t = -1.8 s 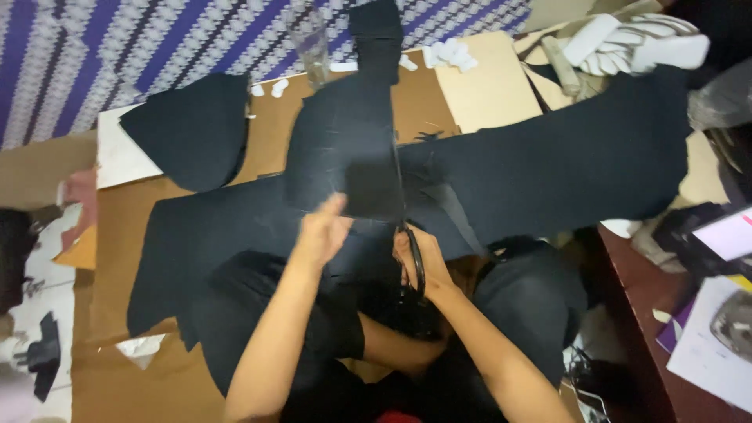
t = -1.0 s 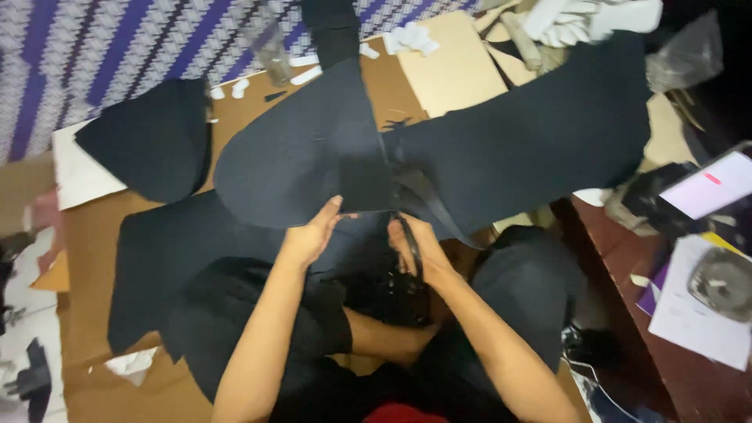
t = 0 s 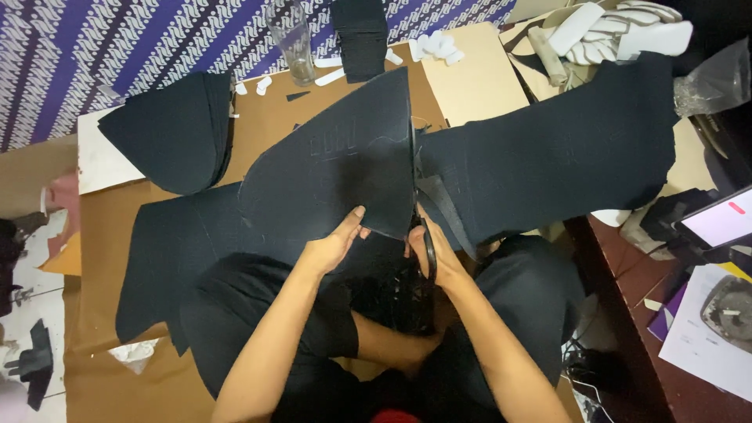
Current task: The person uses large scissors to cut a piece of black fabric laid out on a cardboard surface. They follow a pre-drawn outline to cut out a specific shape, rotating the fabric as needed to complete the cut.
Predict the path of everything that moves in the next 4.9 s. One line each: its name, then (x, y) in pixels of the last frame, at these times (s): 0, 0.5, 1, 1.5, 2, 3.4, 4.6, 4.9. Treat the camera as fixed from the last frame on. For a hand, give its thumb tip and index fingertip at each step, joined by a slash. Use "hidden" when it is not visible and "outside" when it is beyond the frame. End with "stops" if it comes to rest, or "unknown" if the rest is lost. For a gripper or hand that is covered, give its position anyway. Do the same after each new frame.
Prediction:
large black-handled scissors: (418, 214) (421, 214) (420, 213) (425, 210) (425, 210) (443, 188) (444, 188) (462, 181)
rounded black fabric piece: (338, 165) (344, 168) (343, 167) (349, 172) (349, 173) (352, 173) (356, 178) (354, 172)
left hand: (363, 209)/(367, 220) (373, 208)/(377, 223) (366, 207)/(365, 227) (378, 212)/(379, 235) (377, 212)/(378, 232) (357, 227)/(354, 208) (355, 227)/(353, 207) (372, 218)/(375, 200)
right hand: (394, 230)/(400, 244) (399, 226)/(393, 242) (406, 224)/(391, 225) (409, 219)/(396, 227) (411, 234)/(405, 219) (436, 198)/(415, 208) (435, 193)/(426, 228) (430, 183)/(423, 183)

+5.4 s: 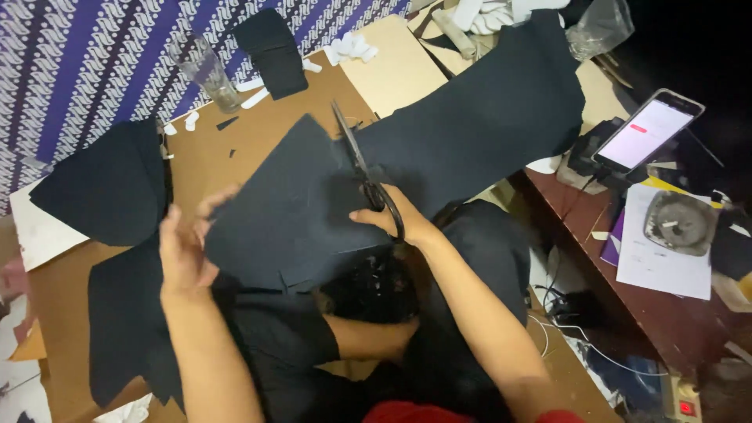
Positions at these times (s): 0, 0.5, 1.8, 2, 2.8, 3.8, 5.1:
large black-handled scissors: (370, 183) (369, 178) (382, 168) (381, 166) (388, 165) (387, 157) (410, 160)
rounded black fabric piece: (296, 211) (319, 249) (316, 217) (309, 219) (309, 207) (302, 200) (120, 189)
left hand: (169, 202)/(233, 187) (298, 239)/(296, 230) (264, 193)/(261, 194) (254, 186)/(257, 192) (280, 202)/(273, 189) (279, 210)/(269, 189) (120, 220)/(76, 239)
right hand: (356, 215)/(358, 200) (358, 208)/(345, 197) (351, 196)/(369, 183) (351, 195)/(367, 185) (353, 188)/(366, 176) (348, 179)/(363, 168) (384, 177)/(393, 172)

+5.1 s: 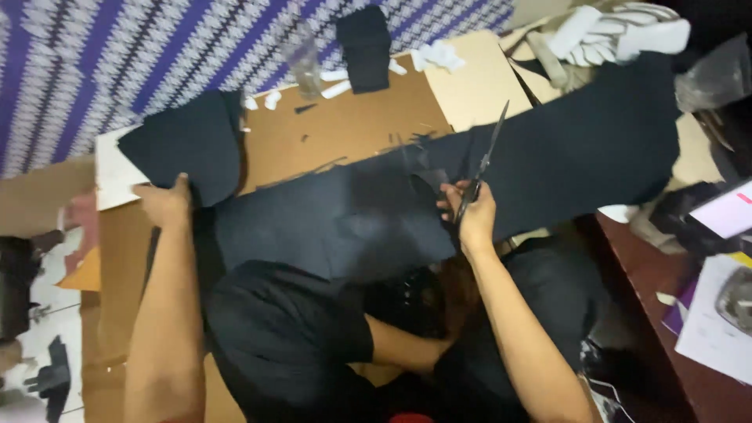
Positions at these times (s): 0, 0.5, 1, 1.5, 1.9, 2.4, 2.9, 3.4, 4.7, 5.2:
large black-handled scissors: (479, 176) (452, 183) (450, 196) (426, 196) (393, 215) (427, 205) (455, 212) (435, 227) (462, 315) (449, 283)
narrow black fabric offcut: (428, 194) (428, 194) (440, 248) (391, 273) hidden hidden hidden hidden hidden hidden
left hand: (183, 177)/(142, 186) (405, 199)/(392, 155) (407, 227)/(403, 223) (351, 201)/(318, 177) (393, 269)/(379, 232) (392, 259)/(383, 217) (391, 272)/(391, 236) (388, 259)/(392, 243) (403, 237)/(397, 252) (407, 238)/(397, 245)
right hand: (449, 188)/(458, 185) (442, 201)/(458, 192) (428, 219)/(446, 209) (425, 216)/(433, 211) (397, 234)/(399, 213) (422, 217)/(429, 207) (440, 220)/(447, 221) (424, 241)/(434, 239) (455, 323)/(463, 347) (442, 287)/(448, 313)

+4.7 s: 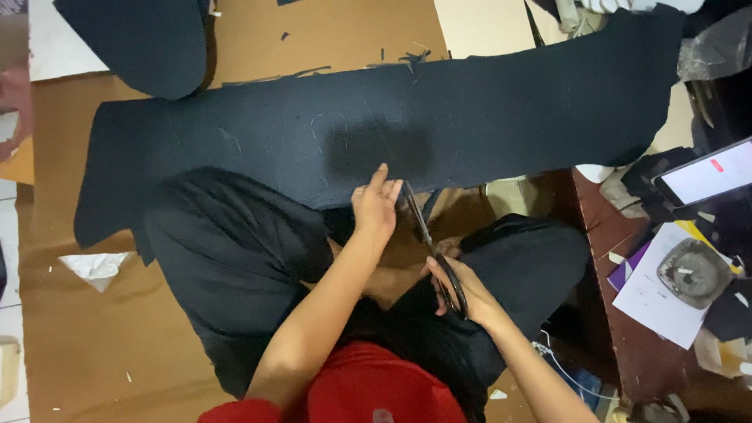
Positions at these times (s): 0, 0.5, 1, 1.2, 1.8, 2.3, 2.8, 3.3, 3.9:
large black-handled scissors: (434, 251) (426, 219) (426, 212) (424, 211) (427, 213) (422, 196) (414, 193) (403, 178) (392, 155)
right hand: (425, 257)/(429, 281) (418, 222)/(420, 249) (421, 214)/(424, 244) (425, 212)/(423, 245) (419, 217)/(429, 247) (418, 199)/(424, 234) (408, 199)/(420, 232) (394, 178)/(407, 213) (381, 157)/(390, 193)

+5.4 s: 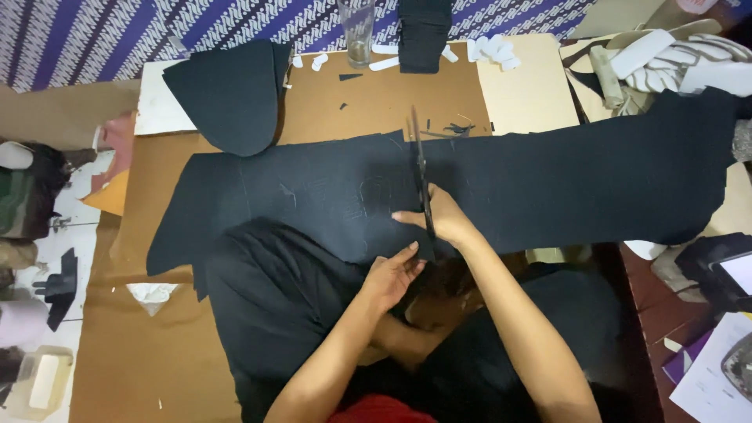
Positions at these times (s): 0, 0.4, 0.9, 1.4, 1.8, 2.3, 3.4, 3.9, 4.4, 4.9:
large black-handled scissors: (423, 188) (494, 174) (566, 151) (457, 191) (423, 285) (413, 270) (412, 268) (411, 255) (405, 245) (401, 225)
long black fabric strip: (364, 202) (355, 193) (430, 187) (428, 179) (420, 182) (418, 188) stops
left hand: (418, 242)/(417, 249) (352, 209)/(355, 206) (361, 212)/(351, 226) (392, 198)/(369, 215) (396, 202)/(381, 207) (393, 211)/(388, 223) (392, 221)/(387, 227) (376, 214)/(360, 229) (372, 212)/(358, 226) (373, 213)/(371, 221)
right hand: (389, 217)/(408, 200) (469, 193)/(484, 173) (559, 172)/(588, 152) (445, 209)/(469, 206) (418, 293)/(415, 311) (403, 272)/(402, 302) (405, 268)/(405, 287) (405, 252)/(404, 286) (394, 240)/(401, 279) (394, 219)/(400, 259)

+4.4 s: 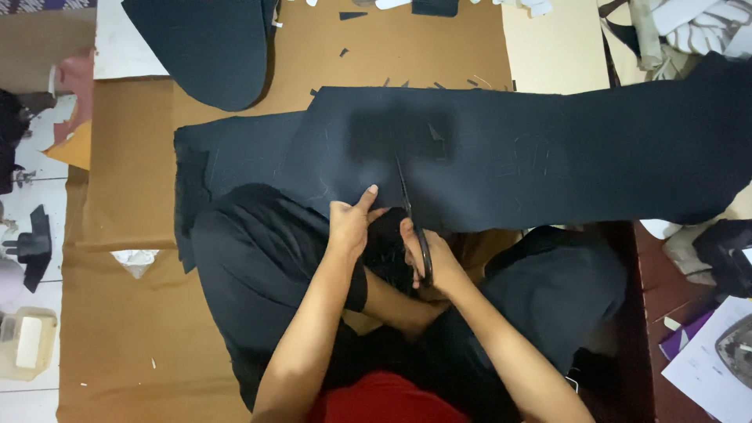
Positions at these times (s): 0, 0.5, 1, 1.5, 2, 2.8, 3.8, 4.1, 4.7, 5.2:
large black-handled scissors: (411, 221) (407, 199) (405, 176) (403, 160) (400, 145) (503, 112) (476, 170) (466, 170) (465, 173) (469, 186)
long black fabric strip: (423, 157) (428, 159) (428, 159) (432, 157) (450, 158) (534, 161) stops
angular black fabric piece: hidden hidden hidden hidden (347, 163) (422, 157) (390, 155) (385, 157) (386, 158) (372, 167)
left hand: (375, 182)/(358, 196) (376, 184)/(373, 191) (373, 182)/(369, 180) (377, 188)/(372, 183) (381, 197)/(375, 193) (425, 259)/(433, 285) (396, 95)/(391, 42) (399, 107)/(400, 67) (400, 110)/(403, 70) (389, 116)/(399, 77)
right hand: (400, 216)/(405, 256) (400, 192)/(404, 235) (397, 173)/(399, 217) (393, 152)/(395, 200) (383, 137)/(385, 172) (440, 149)/(472, 122) (470, 186)/(449, 199) (463, 187)/(445, 189) (467, 188)/(440, 196) (455, 198)/(466, 223)

